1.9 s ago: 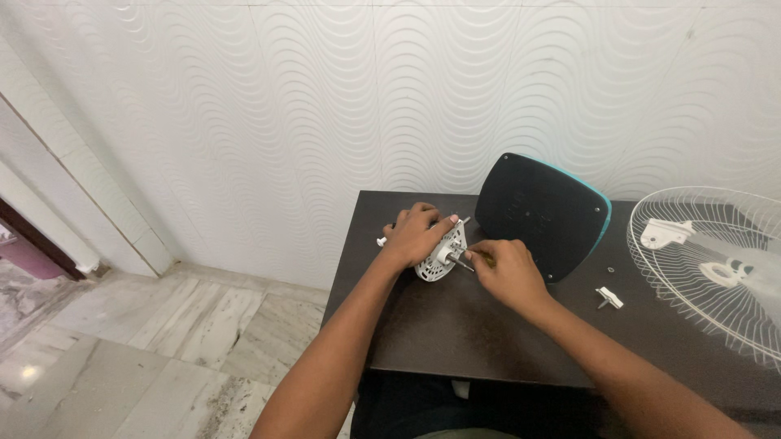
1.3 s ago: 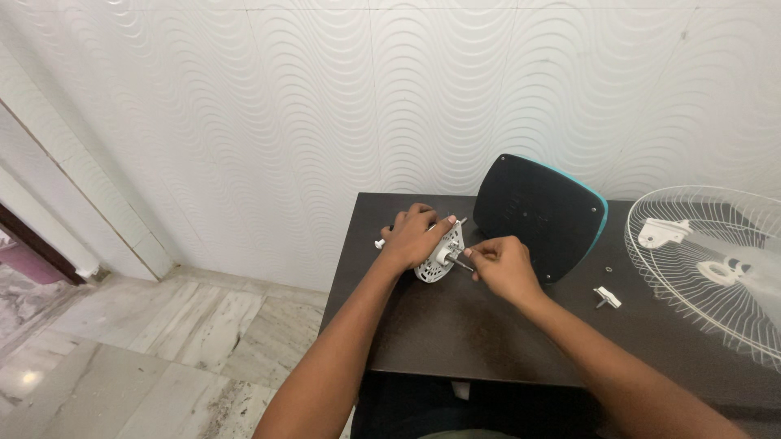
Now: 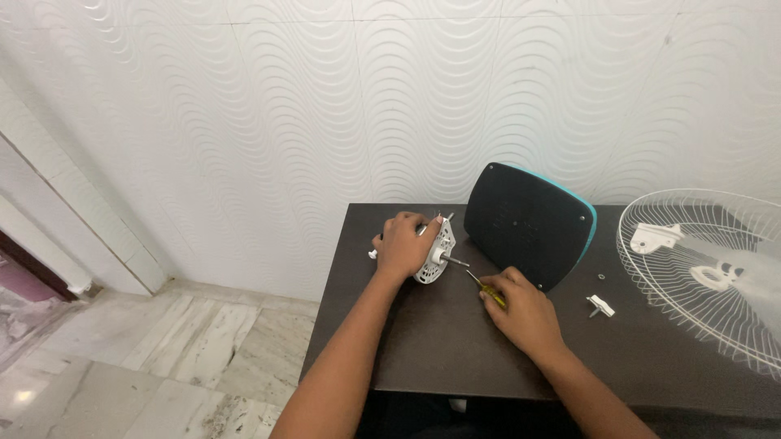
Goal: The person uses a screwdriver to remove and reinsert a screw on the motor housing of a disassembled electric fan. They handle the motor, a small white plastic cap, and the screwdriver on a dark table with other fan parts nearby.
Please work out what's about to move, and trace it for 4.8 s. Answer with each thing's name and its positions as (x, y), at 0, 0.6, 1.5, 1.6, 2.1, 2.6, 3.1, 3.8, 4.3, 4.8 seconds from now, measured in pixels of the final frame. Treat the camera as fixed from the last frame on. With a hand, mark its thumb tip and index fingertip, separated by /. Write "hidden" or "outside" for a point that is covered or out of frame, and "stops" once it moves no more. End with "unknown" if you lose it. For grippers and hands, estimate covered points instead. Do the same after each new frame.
yellow screwdriver: (488, 290) (491, 285) (501, 287) (500, 287) (500, 287) (491, 286) (476, 308) stops
left hand: (441, 222)/(428, 226) (431, 226)/(428, 219) (436, 230)/(428, 214) (438, 230)/(428, 211) (441, 233)/(433, 213) (357, 232)/(364, 213) (399, 267)/(388, 215) (400, 255)/(398, 217) stops
right hand: (482, 297)/(483, 285) (484, 295)/(483, 283) (486, 292)/(485, 281) (485, 293)/(486, 282) (484, 293)/(484, 280) (486, 280)/(488, 267) (473, 268)/(480, 237) (477, 268)/(478, 239) (482, 266)/(483, 236) (470, 274)/(469, 243)

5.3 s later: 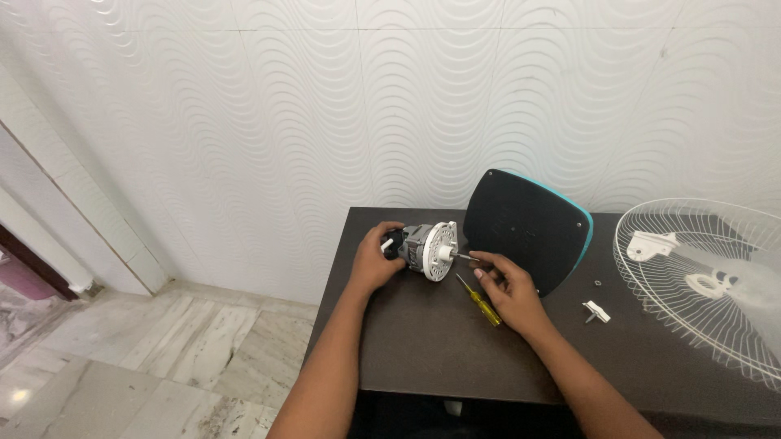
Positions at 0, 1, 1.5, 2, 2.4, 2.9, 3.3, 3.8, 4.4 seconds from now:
fan motor with white cover: (426, 250) (430, 256) (430, 254) (434, 256) (440, 254) (437, 257) (442, 255) (446, 256) (432, 243)
white plastic neck bracket: (650, 245) (650, 245) (650, 245) (650, 245) (650, 245) (650, 245) (650, 245) (650, 245) (666, 230)
left hand: (401, 261)/(400, 227) (406, 259)/(409, 237) (404, 254)/(399, 259) (409, 254)/(405, 264) (417, 247)/(406, 267) (412, 234)/(386, 262) (447, 260)/(439, 225) (455, 275)/(457, 230) (441, 250)/(428, 214)
right hand: (477, 275)/(473, 254) (488, 269)/(485, 267) (454, 305)/(458, 257) (465, 290)/(462, 260) (468, 281)/(471, 266) (479, 278)/(477, 264) (497, 277)/(495, 255) (664, 248)/(680, 223) (686, 241)/(699, 240)

